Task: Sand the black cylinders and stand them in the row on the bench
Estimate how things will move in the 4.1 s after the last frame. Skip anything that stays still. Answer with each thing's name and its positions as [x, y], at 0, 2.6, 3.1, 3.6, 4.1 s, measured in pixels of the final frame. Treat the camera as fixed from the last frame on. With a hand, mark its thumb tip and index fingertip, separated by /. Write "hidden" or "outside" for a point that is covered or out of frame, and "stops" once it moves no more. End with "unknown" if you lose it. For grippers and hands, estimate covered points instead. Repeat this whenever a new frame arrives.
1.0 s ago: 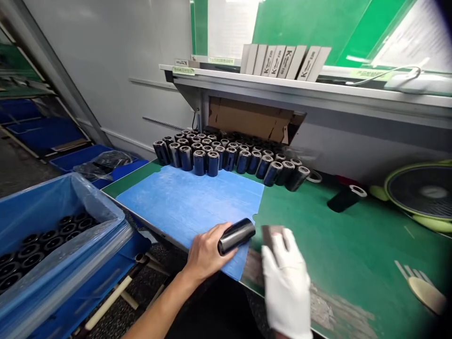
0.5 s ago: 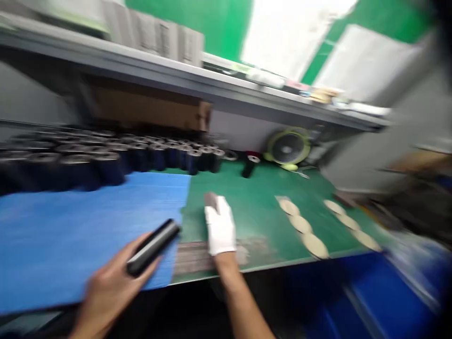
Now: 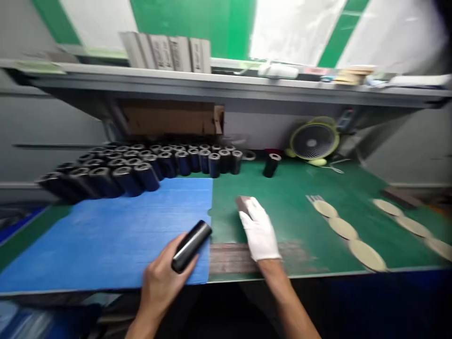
glossy black cylinder: [191, 247] hidden hidden [163, 248] [161, 256]
gray-brown sanding block: [242, 205] hidden hidden [226, 227] [174, 239]

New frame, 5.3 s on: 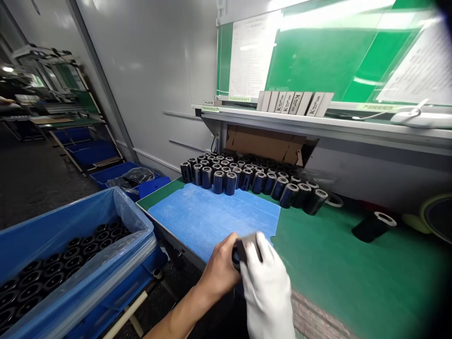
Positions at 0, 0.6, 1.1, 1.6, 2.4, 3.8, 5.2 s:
glossy black cylinder: [237, 254] [245, 255] [238, 253] [256, 257] [248, 257] stops
gray-brown sanding block: [249, 248] [298, 265] [251, 247] [272, 265] [253, 238] [253, 242] [256, 251]
left hand: [248, 262]/[248, 250] [251, 268]/[246, 246] [251, 262]/[248, 248] [264, 271]/[260, 248] [264, 266]/[263, 248] [258, 264]/[262, 254] [260, 266]/[264, 250]
right hand: [247, 262]/[247, 246] [298, 271]/[310, 255] [253, 262]/[252, 246] [264, 275]/[268, 253] [260, 261]/[255, 242] [259, 263]/[256, 240] [263, 264]/[261, 243]

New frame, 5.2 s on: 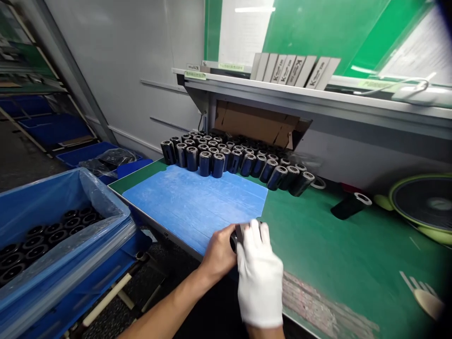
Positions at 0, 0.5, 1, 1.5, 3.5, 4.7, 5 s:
glossy black cylinder: [234, 242] [238, 244] [237, 240] [249, 244] [241, 239] [237, 240] [231, 240]
gray-brown sanding block: [240, 234] [246, 240] [243, 224] [246, 255] [310, 247] [238, 243] [236, 234]
left hand: [244, 248]/[248, 233] [246, 251]/[249, 234] [245, 251]/[248, 238] [246, 252]/[249, 235] [240, 248]/[234, 229] [233, 248]/[237, 231] [234, 247]/[237, 230]
right hand: [247, 246]/[245, 227] [249, 248]/[248, 226] [250, 249]/[248, 227] [249, 250]/[247, 229] [307, 254]/[313, 239] [239, 240]/[236, 222] [241, 233]/[237, 217]

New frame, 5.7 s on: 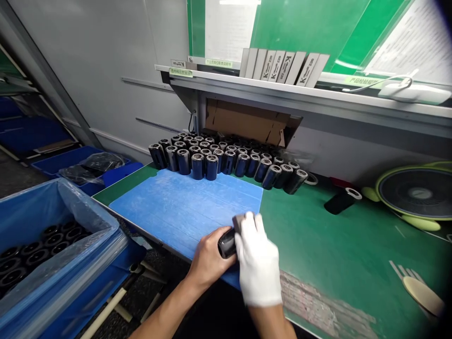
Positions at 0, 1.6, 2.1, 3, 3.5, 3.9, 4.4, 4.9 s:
glossy black cylinder: [230, 242] hidden hidden [229, 239] [236, 243] [237, 236] [237, 238] [234, 237]
gray-brown sanding block: [239, 225] hidden hidden [238, 225] [240, 247] [260, 220] [238, 250] [238, 238]
right hand: [240, 246]/[241, 223] [232, 251]/[237, 240] unknown

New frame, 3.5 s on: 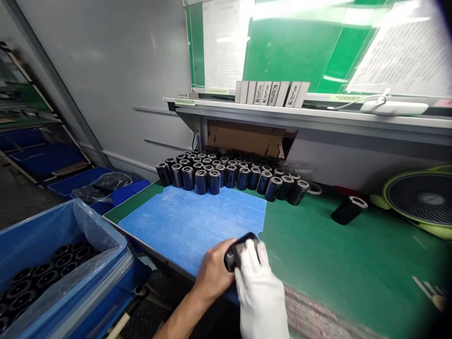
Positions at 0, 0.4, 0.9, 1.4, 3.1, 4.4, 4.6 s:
gray-brown sanding block: [242, 254] [261, 226] [241, 257] [240, 245] [294, 215] [287, 232] [260, 238]
right hand: [243, 249]/[239, 227] [262, 238]/[266, 218] [241, 257]/[238, 234] [242, 256]/[238, 233] [291, 220]/[293, 209] [289, 235]/[299, 223] [255, 250]/[265, 228]

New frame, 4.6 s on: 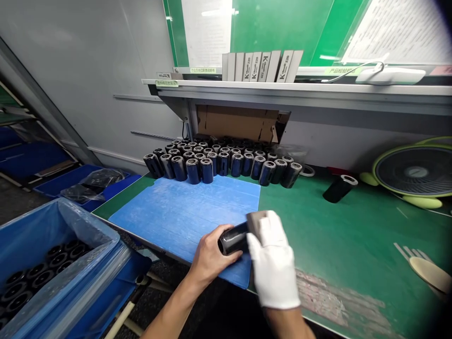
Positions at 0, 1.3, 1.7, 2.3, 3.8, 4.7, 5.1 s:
gray-brown sanding block: [256, 226] [271, 229] [240, 242] [246, 247] [316, 238] [254, 237] [234, 251]
right hand: [250, 238]/[260, 216] [264, 237]/[271, 219] [245, 239]/[247, 215] [247, 239]/[250, 217] [319, 254]/[322, 231] [246, 260]/[252, 232] [241, 266]/[241, 239]

